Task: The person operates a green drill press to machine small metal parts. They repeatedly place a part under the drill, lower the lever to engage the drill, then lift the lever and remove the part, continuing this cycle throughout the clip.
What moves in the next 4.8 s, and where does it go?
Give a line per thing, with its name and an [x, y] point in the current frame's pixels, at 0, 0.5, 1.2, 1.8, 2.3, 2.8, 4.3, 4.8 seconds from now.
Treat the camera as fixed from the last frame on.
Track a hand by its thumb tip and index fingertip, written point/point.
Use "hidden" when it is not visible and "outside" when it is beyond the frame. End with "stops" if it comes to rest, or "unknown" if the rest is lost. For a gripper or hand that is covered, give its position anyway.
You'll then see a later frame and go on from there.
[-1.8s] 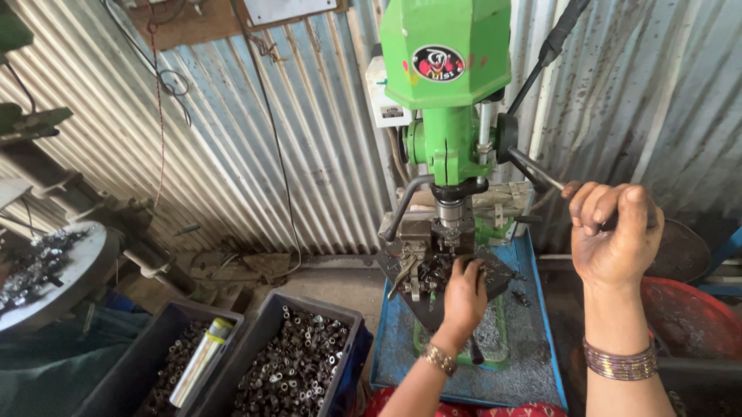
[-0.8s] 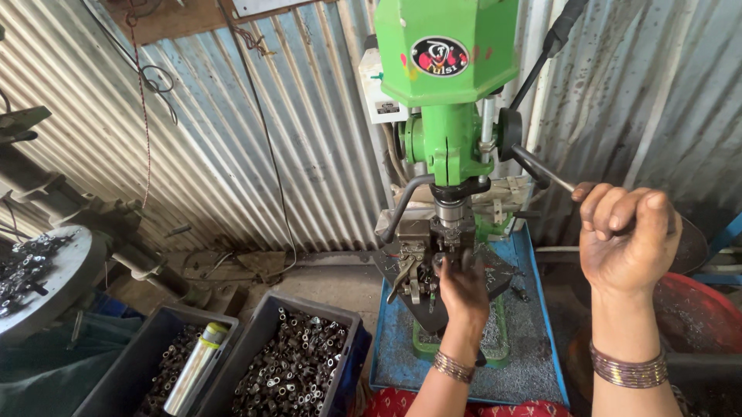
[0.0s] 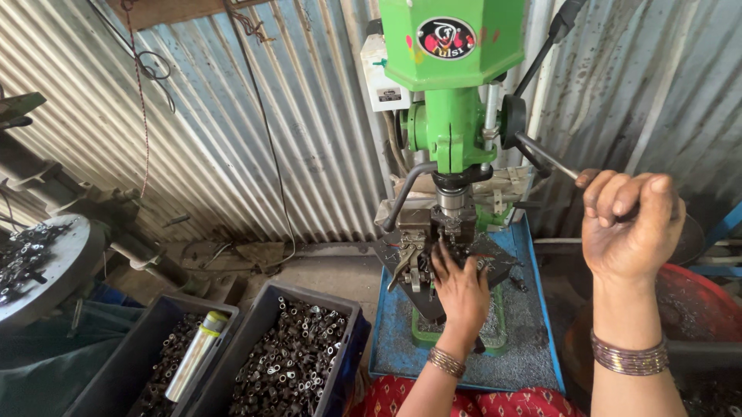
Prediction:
drill press feed lever: [547, 156] [546, 161] [545, 161] [544, 159] [548, 159] [545, 160] [533, 175] [527, 183]
pivoting metal fixture clamp arm: [407, 262] [407, 262] [407, 262] [407, 262] [407, 262] [407, 262] [430, 254] [431, 255]
left hand: [485, 268]/[473, 260] [495, 279]/[485, 270] [441, 242]/[449, 235] [426, 242]/[441, 223] [443, 245]/[446, 235] [447, 237]/[444, 233] [401, 212]/[396, 212] [401, 213]/[397, 209]
right hand: [666, 185]/[621, 222] [667, 187]/[621, 225] [665, 190]/[620, 226] [659, 188]/[618, 227] [664, 188]/[618, 223] [659, 189]/[616, 225] [612, 222]/[579, 236] [557, 215]/[551, 200]

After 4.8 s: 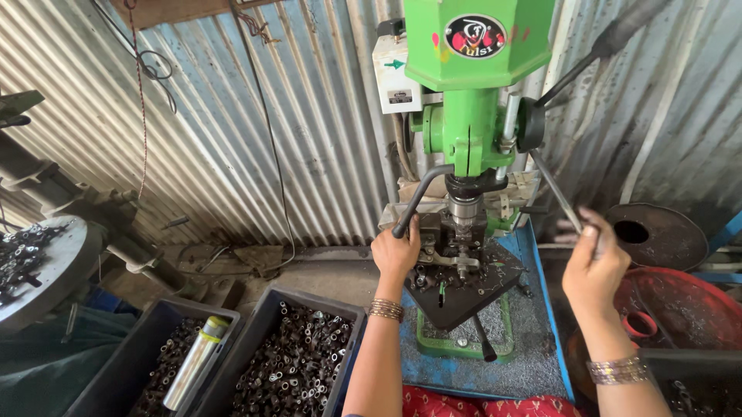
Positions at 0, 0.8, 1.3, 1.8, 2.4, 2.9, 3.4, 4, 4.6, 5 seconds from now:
left hand: [416, 217]/[411, 213] [414, 217]/[410, 212] [414, 215]/[409, 218] [415, 216]/[405, 231] stops
right hand: [587, 222]/[580, 206] [565, 218]/[575, 230] [563, 216]/[572, 224] [563, 214]/[571, 221] [563, 211]/[571, 218] [563, 210]/[568, 218] [563, 209]/[568, 217] [561, 208]/[567, 215] stops

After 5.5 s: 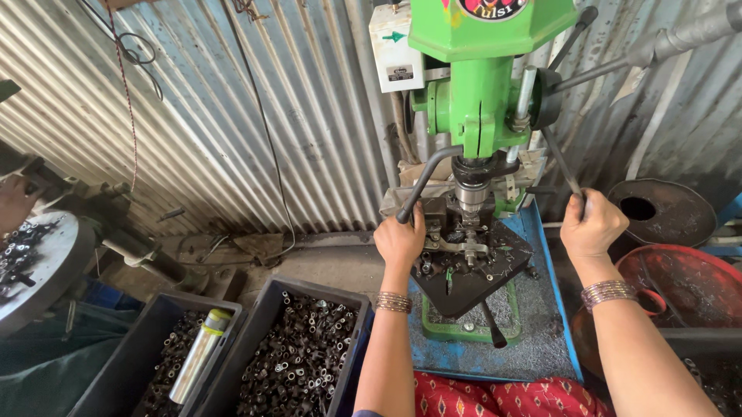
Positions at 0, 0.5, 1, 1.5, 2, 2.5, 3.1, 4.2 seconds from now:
drill press feed lever: [561, 161] [561, 163] [608, 168] [632, 171] [632, 170] [620, 166] [612, 170] [605, 162]
pivoting metal fixture clamp arm: [452, 246] [452, 247] [425, 259] [425, 259] [425, 259] [425, 259] [425, 259] [457, 247]
small dark metal ring part: [471, 235] [471, 235] [470, 252] hidden hidden hidden hidden hidden
small dark metal ring part: hidden hidden hidden hidden [481, 249] [488, 246] [461, 244] [471, 235]
left hand: [420, 202]/[411, 220] [416, 213]/[401, 208] [465, 270]/[459, 251] [477, 249]/[497, 242] [522, 265]/[514, 240] [496, 253]/[493, 241] [473, 233]/[469, 231] [436, 209]/[419, 201]
right hand: [572, 183]/[580, 187] [563, 189]/[578, 191] [645, 212]/[665, 233] [666, 216]/[684, 229] [668, 216]/[687, 225] [660, 214]/[677, 224] [649, 212]/[667, 220] [634, 216]/[662, 232]

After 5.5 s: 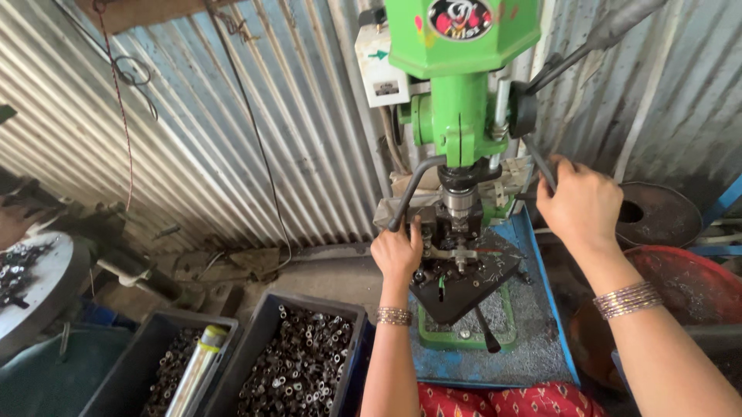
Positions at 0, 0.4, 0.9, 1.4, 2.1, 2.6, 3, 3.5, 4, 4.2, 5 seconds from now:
drill press feed lever: [539, 162] [538, 159] [533, 160] [532, 158] [533, 158] [534, 159] [534, 158] [533, 156] [532, 154] [539, 161] [563, 160]
pivoting metal fixture clamp arm: [443, 254] [443, 253] [441, 253] [440, 253] [441, 255] [442, 255] [442, 254] [441, 253] [441, 254] [437, 270] [419, 268]
left hand: [416, 216]/[405, 215] [416, 217]/[404, 215] [413, 216]/[401, 219] [412, 218]/[401, 220] [413, 219]/[401, 223] [415, 218]/[403, 217] [415, 218]/[402, 214] [414, 217]/[402, 214] [414, 218]/[401, 223] [415, 241]/[388, 231] [514, 275]/[551, 266]
right hand: [544, 176]/[553, 165] [541, 175]/[557, 186] [534, 172]/[554, 189] [538, 179]/[556, 189] [538, 179]/[555, 188] [539, 180]/[557, 187] [539, 179]/[556, 186] [537, 175]/[553, 183] [532, 169]/[546, 169] [547, 186]/[564, 194] [573, 187]/[591, 197]

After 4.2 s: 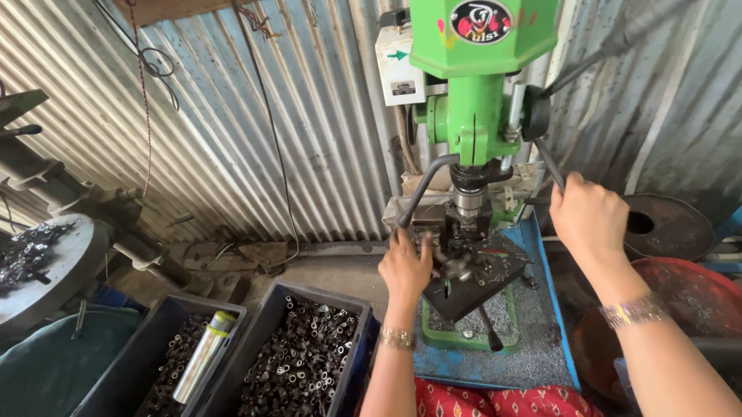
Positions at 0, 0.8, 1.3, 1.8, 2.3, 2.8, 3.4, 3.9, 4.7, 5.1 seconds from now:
drill press feed lever: [550, 162] [573, 161] [573, 163] [574, 163] [570, 164] [569, 163] [566, 162] [563, 160] [551, 161] [551, 160]
pivoting metal fixture clamp arm: [445, 264] [427, 261] [427, 261] [427, 261] [427, 261] [427, 261] [421, 268] [455, 251] stops
small dark metal ring part: hidden hidden hidden hidden [474, 274] [465, 248] [470, 241] stops
left hand: [426, 235]/[400, 225] [520, 270]/[556, 264] [502, 283]/[471, 257] [502, 287]/[471, 262] [500, 301]/[499, 276] [472, 242]/[471, 231] [455, 250]/[450, 237] [431, 207]/[418, 196] [431, 207]/[420, 214] [431, 208]/[421, 211]
right hand: [556, 187]/[573, 196] [581, 187]/[598, 198] [581, 188]/[596, 200] [582, 189]/[596, 200] [579, 190]/[595, 202] [577, 190]/[594, 204] [573, 189]/[591, 202] [570, 186]/[590, 200] [558, 182]/[575, 193] [559, 182]/[576, 191]

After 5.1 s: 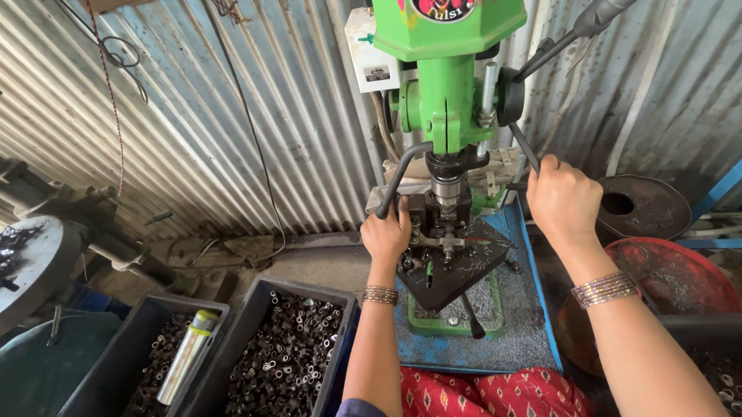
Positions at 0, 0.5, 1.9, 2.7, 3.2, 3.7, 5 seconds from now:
drill press feed lever: [524, 146] [522, 147] [520, 147] [520, 145] [520, 145] [520, 145] [541, 151]
pivoting metal fixture clamp arm: [430, 240] [429, 241] [428, 242] [428, 241] [427, 241] [427, 241] [404, 255]
left hand: [405, 198]/[396, 202] [402, 199]/[394, 204] [399, 200]/[392, 208] [400, 200]/[391, 212] [400, 200]/[390, 211] [399, 199]/[390, 210] [446, 239]/[475, 233]
right hand: [532, 169]/[549, 177] [529, 170]/[545, 177] [524, 172]/[543, 177] [525, 170]/[542, 175] [524, 169]/[541, 173] [519, 164]/[535, 166] [552, 178]/[566, 190]

